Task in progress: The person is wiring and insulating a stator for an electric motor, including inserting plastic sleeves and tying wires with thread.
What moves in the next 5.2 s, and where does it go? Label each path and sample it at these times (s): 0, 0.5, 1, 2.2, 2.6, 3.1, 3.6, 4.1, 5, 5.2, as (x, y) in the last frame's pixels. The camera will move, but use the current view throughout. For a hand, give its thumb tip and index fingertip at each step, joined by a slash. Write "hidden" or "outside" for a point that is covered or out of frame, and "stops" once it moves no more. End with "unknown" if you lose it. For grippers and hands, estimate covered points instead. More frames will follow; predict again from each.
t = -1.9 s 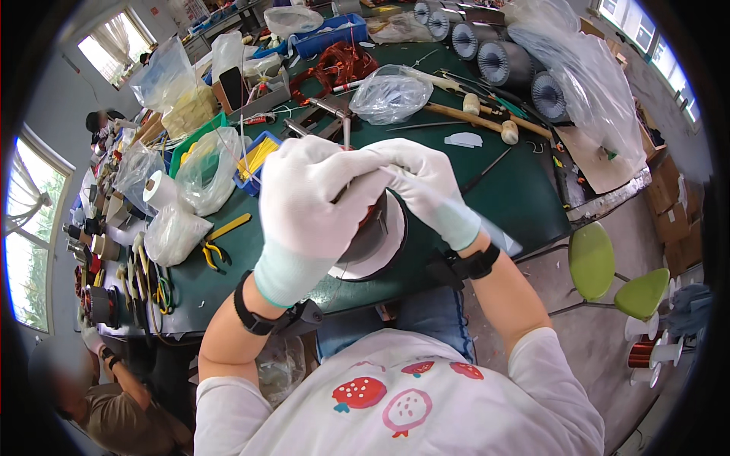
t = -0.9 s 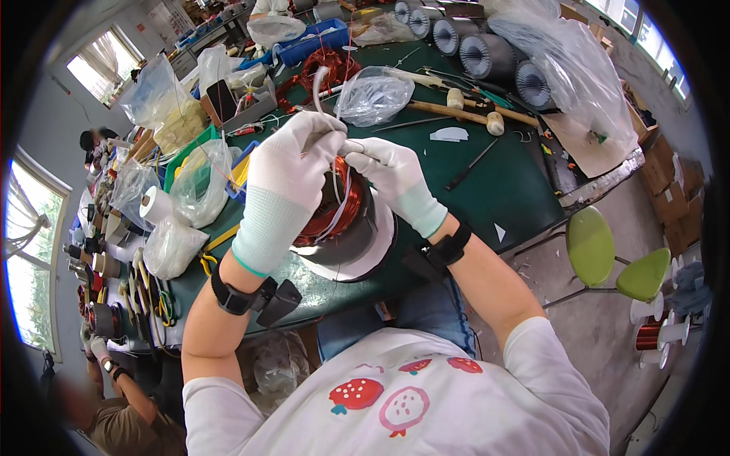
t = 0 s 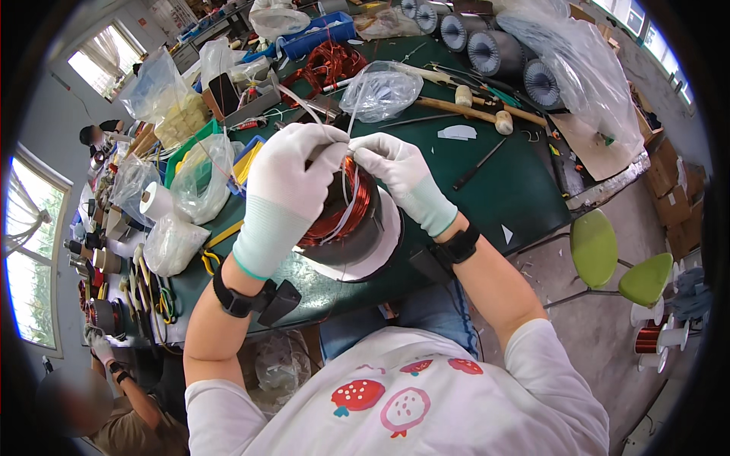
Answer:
white insulating sleeve: (299, 101) (244, 113) (235, 160) stops
small dark tape roll: hidden hidden hidden hidden hidden (250, 276) (313, 281) hidden hidden hidden
left hand: (339, 146)/(340, 141) (344, 136)/(349, 118) (198, 239)/(203, 214) (233, 130)/(236, 130) (258, 115)/(254, 112) (249, 293)/(238, 257) (319, 302)/(316, 265) (329, 316)/(344, 300) (212, 119)/(215, 114) (247, 124)/(249, 120)
right hand: (356, 152)/(350, 148) (355, 171)/(347, 149) (424, 179)/(425, 154) (456, 230)/(445, 224) (451, 231)/(440, 225) (325, 336)/(310, 325) (349, 330)/(332, 322) (354, 369)/(340, 368) (447, 251)/(440, 245) (440, 260)/(430, 256)

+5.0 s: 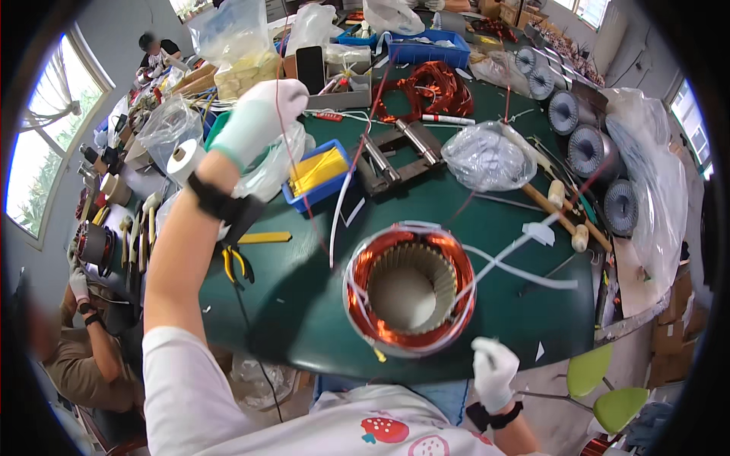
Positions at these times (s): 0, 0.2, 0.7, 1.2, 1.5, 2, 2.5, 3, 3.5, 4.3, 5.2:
small dark tape roll: hidden hidden hidden hidden hidden hidden hidden hidden (452, 423) (364, 401) (414, 389)
short white string: (356, 114) (356, 114) (347, 99) (352, 106) (322, 76) (420, 266) (481, 422) (479, 449) outside hidden (221, 392)
thin metal lacing needle: hidden hidden hidden hidden hidden hidden hidden hidden (472, 416) (358, 407) hidden
small red cutter: (327, 115) (327, 115) (316, 112) (351, 133) (346, 133) hidden hidden hidden hidden hidden hidden
left hand: (298, 103)/(302, 97) (326, 115)/(329, 111) (318, 113)/(316, 106) (336, 94)/(331, 96) (313, 48)/(317, 53) (555, 257)/(572, 249) (476, 381)/(491, 368) (350, 388)/(353, 362) (408, 440)/(412, 422) (346, 416)/(350, 407) (171, 374)/(169, 375)
right hand: (485, 349)/(482, 342) (474, 354)/(468, 348) (472, 357)/(465, 349) (474, 356)/(467, 349) (467, 351)/(461, 345) (337, 387)/(317, 380) (443, 371)/(430, 379) (501, 383)/(489, 389) (438, 434)/(423, 426) (350, 419)/(342, 412) (409, 404)/(406, 408)

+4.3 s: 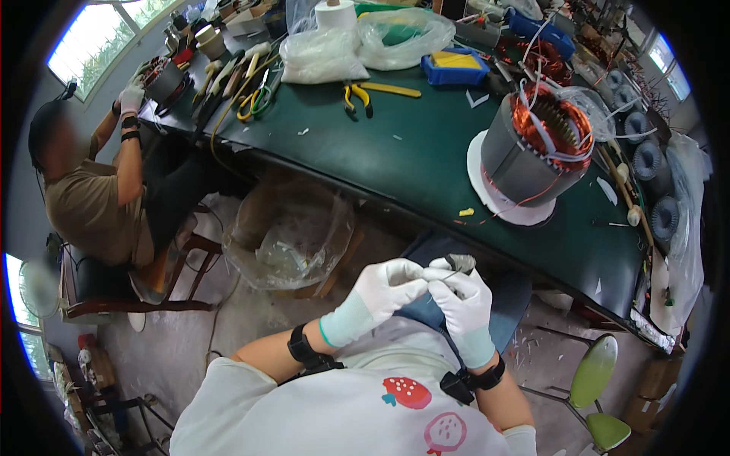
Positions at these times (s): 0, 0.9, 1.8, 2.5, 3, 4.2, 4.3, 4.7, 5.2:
small dark tape roll: (460, 263) (508, 269) (568, 252) (569, 254) (569, 254) hidden hidden hidden hidden
yellow-handled pliers: (357, 97) (357, 97) (357, 97) (447, 110) (450, 119) stops
flat yellow strip: (390, 89) (390, 89) (390, 89) (473, 92) stops
plastic bag of white material: (322, 56) (322, 56) (361, 60) (369, 61) stops
long white binding thread: hidden hidden hidden hidden hidden hidden hidden (384, 156) (414, 249)
left hand: (425, 285)/(428, 279) (217, 186)/(213, 187) (337, 59)/(311, 46) (415, 98)/(420, 75) (323, 49)/(328, 46) unknown
right hand: (431, 287)/(426, 274) (499, 285)/(490, 293) (561, 258)/(552, 255) (560, 259)/(553, 255) (562, 256)/(553, 253) (548, 257)/(539, 263) (515, 274)/(502, 285) (522, 259)/(521, 273) (634, 361)/(632, 358)

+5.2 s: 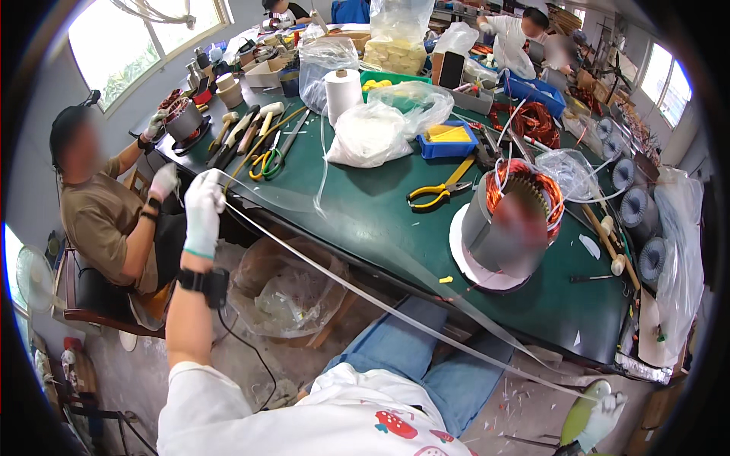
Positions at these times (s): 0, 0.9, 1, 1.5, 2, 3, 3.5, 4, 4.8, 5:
small dark tape roll: hidden (590, 379) (595, 379) hidden hidden (536, 362) (541, 339) (595, 353) (543, 395) (544, 391)
long white binding thread: (394, 310) (477, 346) (473, 345) (454, 358) (467, 356) (488, 371) (506, 352) (513, 376) (524, 374) (408, 287)
left hand: (216, 174)/(222, 179) (327, 268)/(334, 277) (295, 250)/(301, 259) (411, 344)/(428, 336) (434, 334)/(455, 331) (469, 342)/(480, 341) (461, 379)/(467, 380) (435, 384)/(441, 383) (495, 346)/(500, 344) (490, 356)/(503, 353)
right hand: (621, 398)/(618, 396) (603, 381)/(599, 376) (606, 381)/(603, 375) (493, 376)/(489, 379) (518, 344)/(507, 337) (542, 362)/(539, 341) (558, 341)/(547, 316) (610, 353)/(611, 328) (558, 389)/(551, 359) (522, 370)/(523, 343)

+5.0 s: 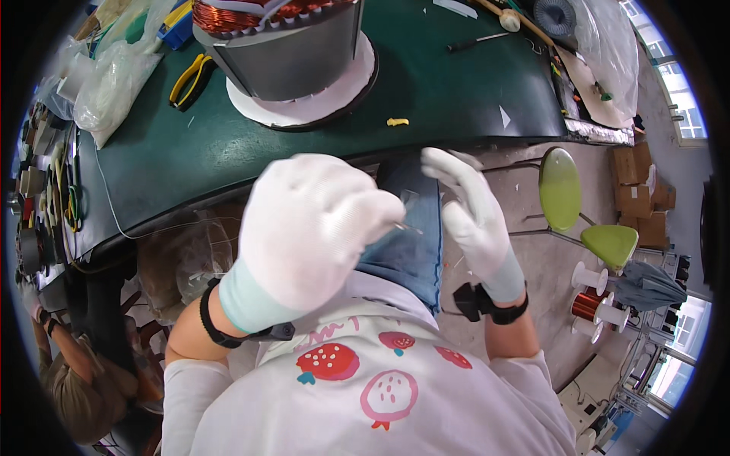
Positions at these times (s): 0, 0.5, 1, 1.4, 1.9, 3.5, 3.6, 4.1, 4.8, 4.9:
small dark tape roll: (499, 228) (492, 209) (486, 193) (445, 182) (446, 184) (525, 140) (600, 168) (576, 160) (509, 144) (504, 136)
thin metal lacing needle: (405, 227) (372, 213) (404, 180) (388, 211) (386, 221) hidden hidden hidden hidden hidden
long white binding thread: (182, 225) (331, 232) (409, 223) (179, 222) (178, 220) (350, 235) (306, 203) (331, 180) (245, 138) (242, 137)
left hand: (373, 218)/(386, 207) (346, 165)/(354, 151) (390, 201)/(403, 190) (366, 239)/(377, 214) (370, 242)/(379, 218) (271, 281)/(266, 285) (139, 246)/(141, 244) (106, 201)/(117, 163) (450, 201)/(489, 182) (435, 196)/(459, 178)
right hand: (444, 204)/(422, 161) (391, 232)/(379, 231) (442, 222)/(436, 205) (407, 208)/(393, 193) (398, 217)/(393, 207) (500, 195)/(459, 186) (620, 201)/(609, 174) (626, 190)/(621, 189) (560, 154)/(522, 179) (558, 151)/(520, 171)

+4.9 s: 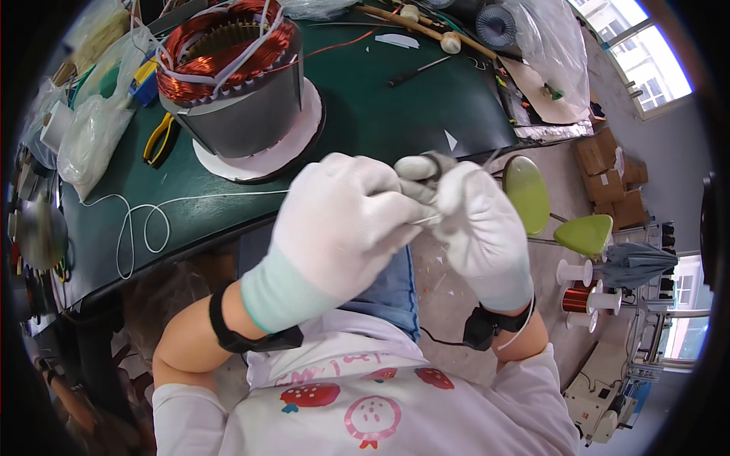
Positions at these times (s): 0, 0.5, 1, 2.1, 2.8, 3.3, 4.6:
small dark tape roll: (438, 165) (582, 184) hidden hidden hidden hidden hidden
long white binding thread: (211, 196) (328, 212) (315, 247) (350, 245) (147, 272) (133, 282) (279, 257)
green-handled scissors: hidden hidden hidden (453, 24) (408, 101) (336, 237) (432, 190)
left hand: (385, 229)/(403, 211) (142, 223)/(138, 218) (101, 213)/(96, 202) (95, 260)/(101, 258) (110, 248)/(115, 249) (91, 263)/(90, 247) (92, 289)/(90, 273)
right hand: (492, 168)/(458, 194) (597, 203)/(595, 185) (607, 277)/(618, 260) (465, 40)/(465, 42) unknown

